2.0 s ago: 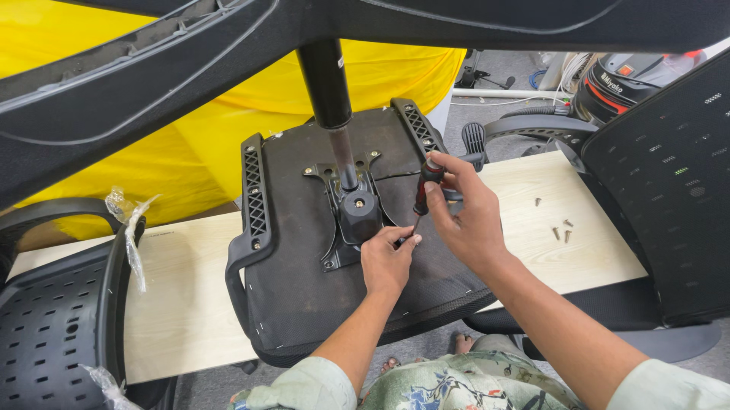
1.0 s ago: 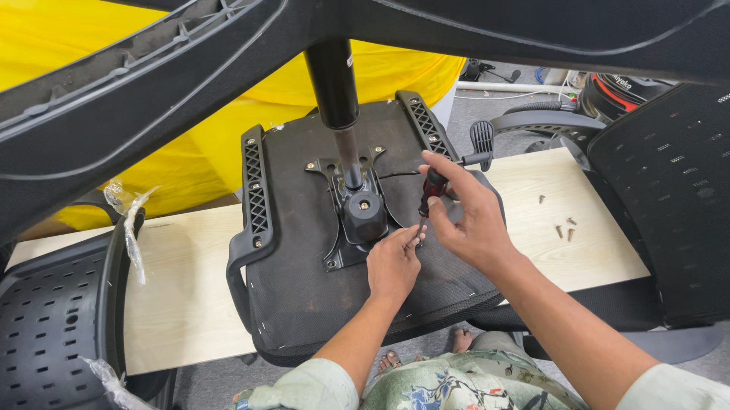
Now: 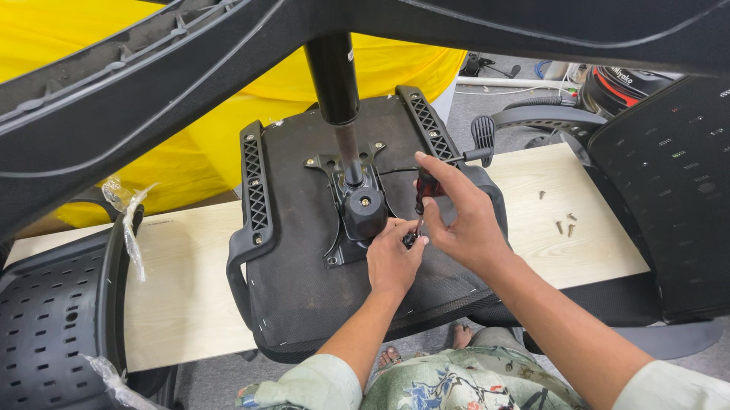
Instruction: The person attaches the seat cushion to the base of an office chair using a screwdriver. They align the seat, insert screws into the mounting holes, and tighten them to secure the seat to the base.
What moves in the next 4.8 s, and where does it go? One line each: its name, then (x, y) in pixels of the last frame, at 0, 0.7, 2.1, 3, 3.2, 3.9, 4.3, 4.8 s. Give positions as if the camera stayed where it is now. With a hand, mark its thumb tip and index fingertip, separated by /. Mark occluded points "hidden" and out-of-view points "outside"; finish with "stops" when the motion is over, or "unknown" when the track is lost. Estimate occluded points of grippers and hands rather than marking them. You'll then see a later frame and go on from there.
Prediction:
red and black screwdriver: (424, 194) (429, 195) (437, 195) (434, 193) (430, 194) (439, 194) (444, 194) (445, 194)
right hand: (427, 202)/(420, 155) (429, 209)/(431, 159) (429, 218)/(449, 157) (425, 219)/(443, 159) (419, 218)/(436, 159) (426, 217)/(453, 159) (432, 216)/(459, 159) (432, 218)/(462, 158)

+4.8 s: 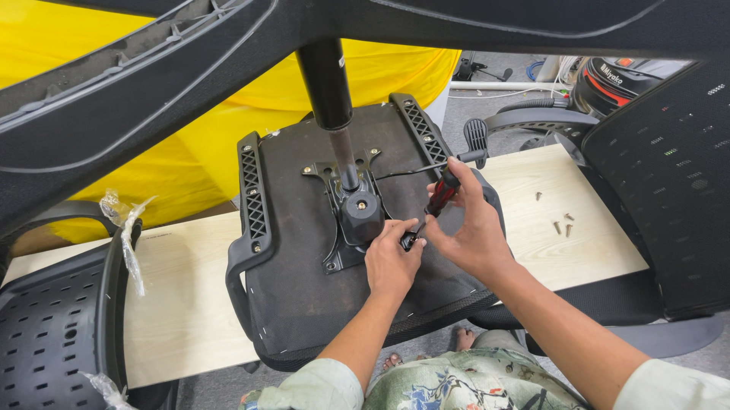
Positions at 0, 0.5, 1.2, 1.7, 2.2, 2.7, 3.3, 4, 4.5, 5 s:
red and black screwdriver: (440, 196) (439, 195) (435, 194) (431, 196) (441, 197) (439, 197) (466, 201) (548, 219) (560, 248) (557, 245)
left hand: (422, 242)/(414, 221) (422, 242)/(415, 222) (422, 243)/(414, 222) (422, 243)/(414, 222) (422, 242)/(414, 222) (422, 242)/(415, 223) (421, 240)/(412, 223) (410, 241)/(412, 219) (416, 237)/(413, 224) (454, 225)/(444, 205)
right hand: (428, 220)/(455, 160) (425, 218)/(450, 158) (423, 218)/(441, 158) (424, 222)/(446, 162) (432, 218)/(456, 160) (426, 220)/(452, 162) (462, 201)/(492, 163) (572, 211)/(580, 222) (586, 249)/(572, 257) (564, 245)/(559, 248)

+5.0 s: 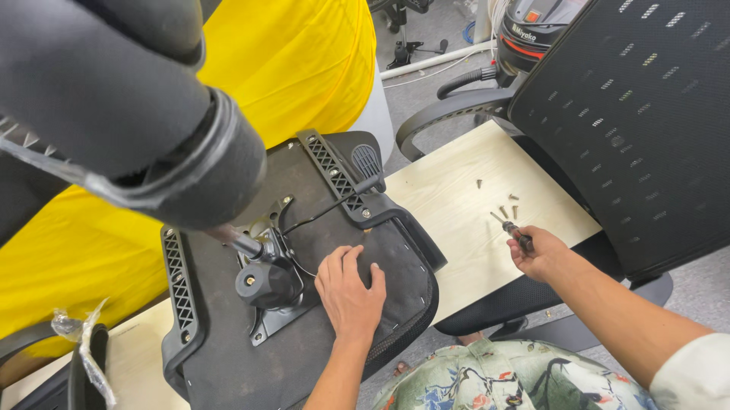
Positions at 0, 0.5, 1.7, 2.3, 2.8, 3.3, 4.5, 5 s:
red and black screwdriver: (514, 232) (507, 201) (499, 206) (507, 178) (497, 202) (502, 239) (483, 241) (464, 231)
small metal screw: (479, 182) (479, 182) (479, 182) (479, 182) (474, 187) (472, 216) (415, 207) hidden
left hand: (372, 267)/(357, 251) (384, 264)/(349, 242) (408, 252)/(386, 217) (406, 254)/(385, 220) (406, 254)/(386, 220) (406, 253)/(386, 221) (414, 250)/(371, 213) (388, 243)/(381, 239)
right hand: (521, 230)/(516, 235) (512, 201)/(506, 206) (506, 206)/(503, 213) (511, 177)/(512, 184) (503, 203)/(504, 211) (513, 244)/(513, 248) (516, 249)/(511, 254) (497, 233)/(487, 233)

